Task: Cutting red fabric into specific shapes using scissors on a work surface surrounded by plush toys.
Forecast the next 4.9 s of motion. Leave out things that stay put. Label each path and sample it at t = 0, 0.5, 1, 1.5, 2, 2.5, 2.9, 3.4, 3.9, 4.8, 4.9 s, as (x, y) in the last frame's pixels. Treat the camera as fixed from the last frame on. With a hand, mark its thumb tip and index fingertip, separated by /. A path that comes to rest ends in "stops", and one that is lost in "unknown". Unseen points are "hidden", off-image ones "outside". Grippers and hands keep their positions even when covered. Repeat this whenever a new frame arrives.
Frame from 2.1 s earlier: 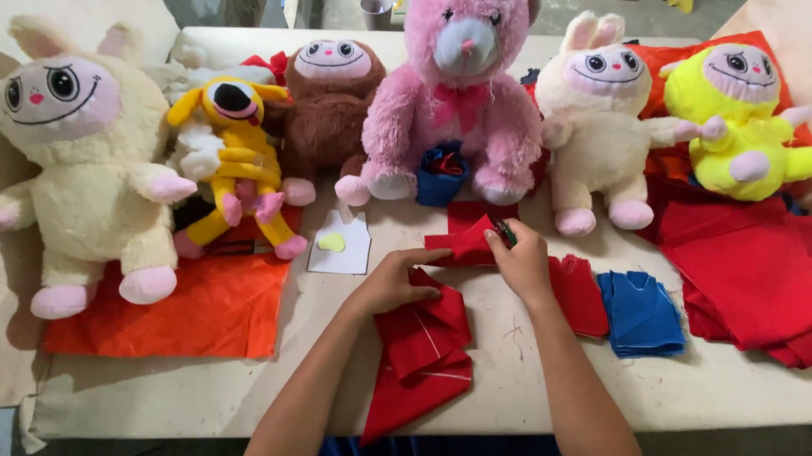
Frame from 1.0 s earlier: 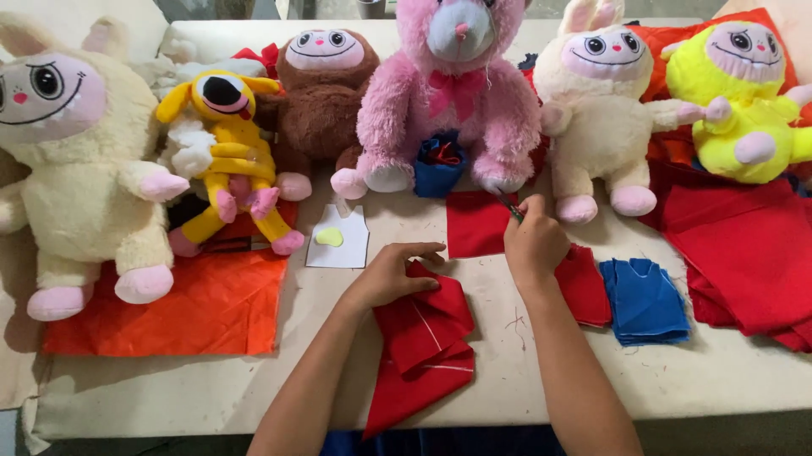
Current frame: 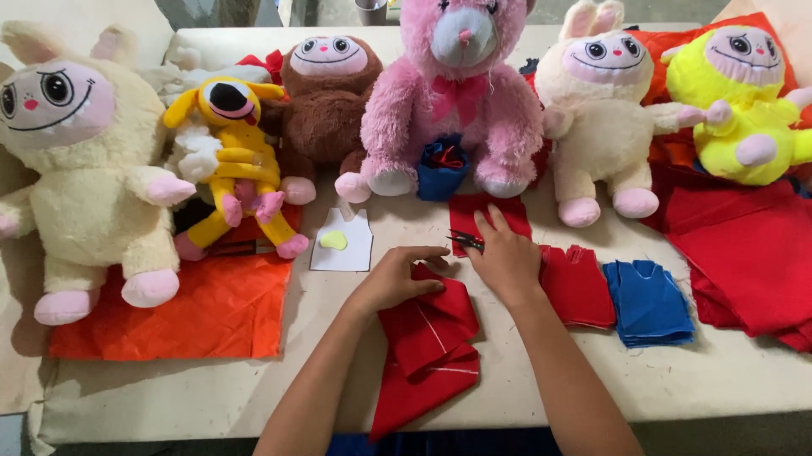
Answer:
small black thread snips: (468, 241) (481, 232) (483, 232) (475, 226) (478, 226) (475, 227) (456, 239) (457, 243) (502, 210) (475, 217) (478, 215)
red fabric strip with chalk lines: (428, 345) (428, 344) (428, 345) (428, 344) (428, 345) (429, 345) (428, 344) (425, 326) (434, 314) (425, 306) (426, 305)
small red fabric rectangle: (485, 222) (481, 221) (479, 221) (481, 223) (481, 227) (483, 223) (490, 219) (502, 222) stops
left hand: (437, 285)/(449, 253) (439, 286)/(449, 253) (438, 285)/(449, 253) (438, 285)/(449, 252) (439, 286)/(449, 253) (439, 284)/(450, 253) (438, 284)/(447, 253) (423, 245)/(415, 203) (431, 264)/(424, 202) (413, 257)/(421, 219) (416, 256)/(428, 229)
right hand: (471, 250)/(476, 216) (485, 239)/(495, 211) (473, 238)/(494, 206) (458, 237)/(481, 200) (456, 240)/(482, 202) (455, 234)/(489, 203) (457, 250)/(476, 214) (445, 267)/(437, 251) (468, 218)/(474, 209) (439, 225)/(438, 221) (437, 229)/(444, 215)

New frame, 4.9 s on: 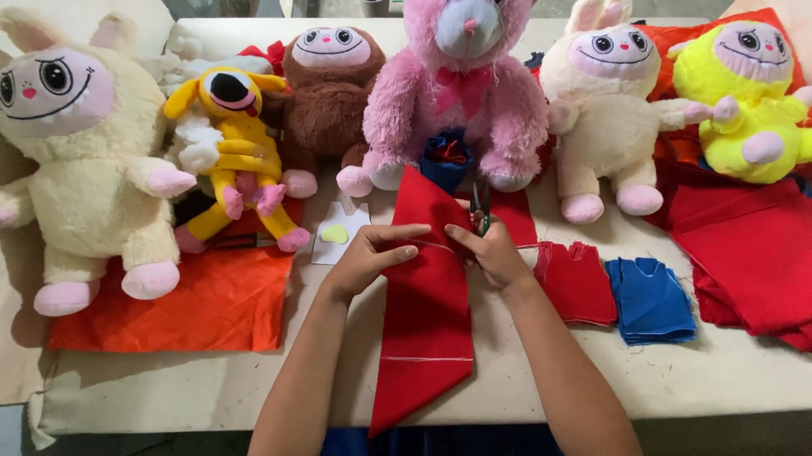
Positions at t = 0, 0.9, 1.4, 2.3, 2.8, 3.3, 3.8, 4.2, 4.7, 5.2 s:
small black thread snips: (480, 212) (486, 213) (498, 175) (523, 184) (511, 183) (512, 183) (508, 184) (517, 187) (490, 191) (507, 193)
red fabric strip with chalk lines: (426, 301) (426, 310) (413, 268) (411, 250) stops
left hand: (417, 252)/(429, 225) (423, 243)/(419, 205) (429, 203)/(423, 141) (434, 201)/(426, 123) (426, 197)/(413, 120) (427, 199)/(418, 124) (426, 200)/(415, 123) (431, 206)/(422, 127) stops
right hand: (438, 225)/(445, 211) (477, 218)/(472, 204) (503, 157)/(506, 210) (497, 174)/(519, 211) (500, 177)/(521, 213) (498, 177)/(520, 213) (500, 174)/(525, 210) (494, 181)/(518, 213) (498, 179)/(522, 214) (495, 182)/(526, 217)

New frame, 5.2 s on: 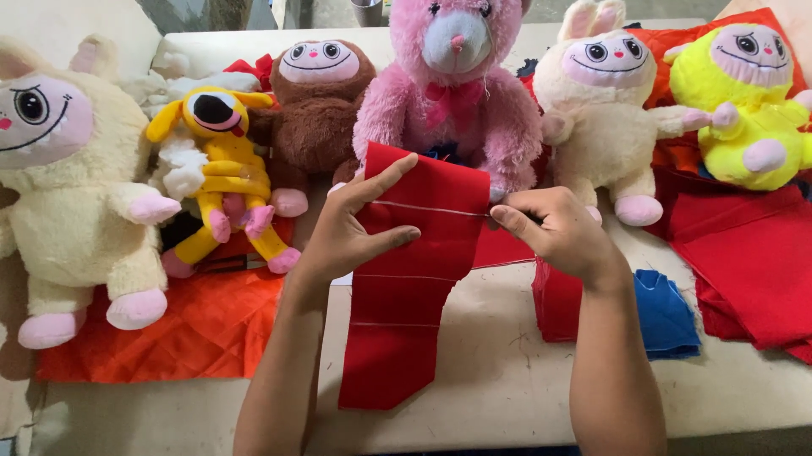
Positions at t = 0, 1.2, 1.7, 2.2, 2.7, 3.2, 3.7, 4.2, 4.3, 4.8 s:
left hand: (421, 235)/(412, 153) (422, 236)/(413, 153) (424, 234)/(417, 153) (431, 239)/(425, 159) (433, 241)/(429, 162) (430, 243)/(424, 161) (433, 243)/(427, 161) stops
right hand: (489, 203)/(523, 239) (484, 206)/(518, 237) (478, 205)/(515, 237) (474, 209)/(513, 239) (473, 213)/(509, 242) (479, 215)/(501, 241) (480, 215)/(497, 240) (473, 218)/(472, 229) (471, 216)/(469, 228) (462, 218)/(455, 219)

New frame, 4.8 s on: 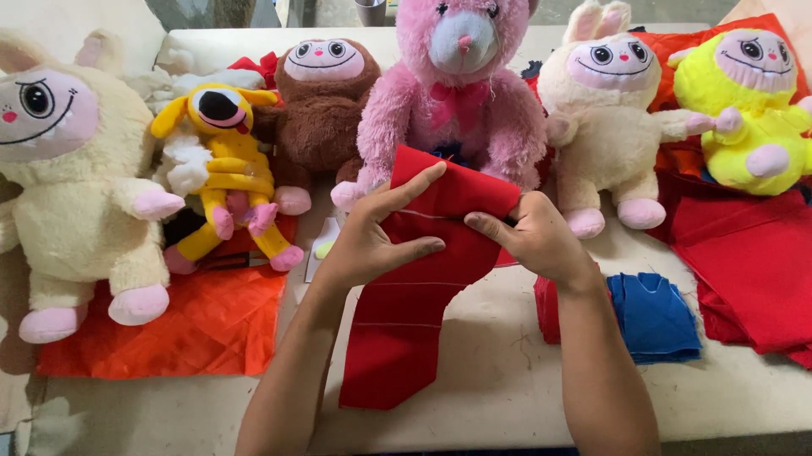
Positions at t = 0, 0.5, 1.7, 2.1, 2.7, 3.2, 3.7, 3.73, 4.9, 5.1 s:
small black thread snips: (505, 220) hidden (444, 222) (447, 223) (443, 225) (449, 227) stops
left hand: (442, 246)/(438, 164) (448, 249)/(444, 164) (460, 258)/(460, 169) (447, 245)/(455, 185) (453, 257)/(460, 183) (450, 257)/(455, 179) (455, 261)/(458, 176) (454, 262)/(457, 176) (450, 268)/(450, 171) (450, 268)/(449, 173)
right hand: (467, 218)/(460, 219) (462, 220)/(454, 216) (451, 222)/(446, 215) (456, 223)/(455, 216) (448, 233)/(449, 222) (450, 229)/(448, 216) (454, 234)/(453, 215) (454, 232)/(454, 214) (456, 235)/(455, 233) (454, 232)/(458, 236)

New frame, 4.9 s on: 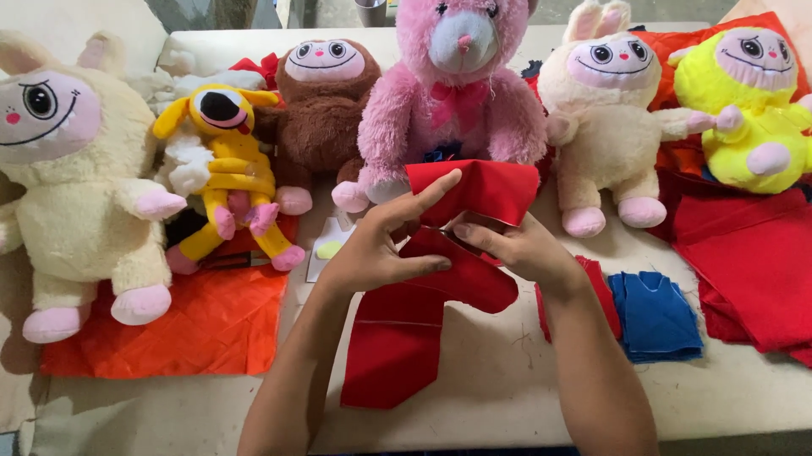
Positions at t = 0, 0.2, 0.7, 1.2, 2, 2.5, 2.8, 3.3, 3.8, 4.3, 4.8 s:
small black thread snips: (450, 231) (452, 230) (447, 230) (581, 157) (518, 219) (524, 215) (530, 223) (546, 220) (567, 224) hidden hidden
red fabric strip with chalk lines: (410, 295) (411, 296) (408, 301) (404, 308) (394, 337) stops
small red fabric rectangle: hidden hidden (475, 186) (464, 178) (487, 247) (487, 247) (493, 250) (501, 247) stops
left hand: (451, 267)/(450, 170) (450, 267)/(450, 172) (448, 269)/(448, 174) (443, 263)/(445, 169) (408, 299)/(449, 248) (413, 299)/(453, 252) (412, 300)/(452, 253) (411, 300)/(449, 253) (412, 298)/(451, 255) (414, 299)/(451, 257) (416, 302)/(453, 263)
right hand: (457, 234)/(455, 231) (455, 230)/(458, 235) (453, 232)/(449, 232) (590, 165)/(548, 177) (513, 242)/(524, 238) (517, 232)/(537, 242) (523, 242)/(534, 246) (533, 237)/(551, 241) (541, 220)/(550, 235) (533, 227)/(545, 213) (529, 217)/(539, 209)

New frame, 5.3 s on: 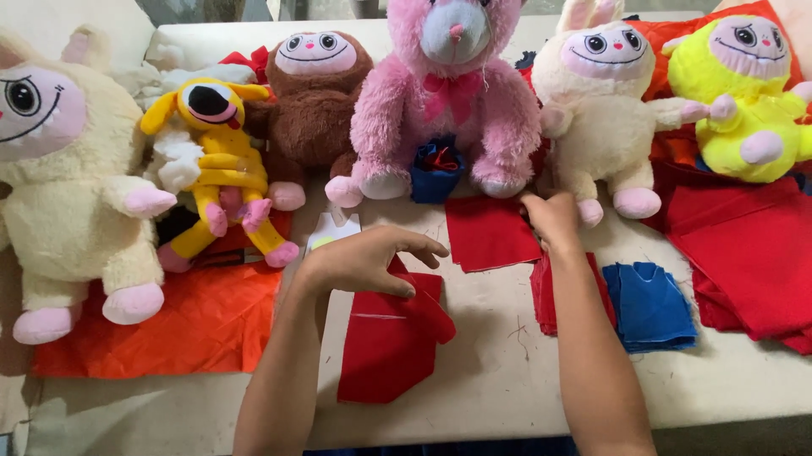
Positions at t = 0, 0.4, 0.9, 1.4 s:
right hand: (519, 200)/(521, 204) (525, 206)/(536, 190) (523, 210)/(522, 210) (522, 199)/(524, 202)

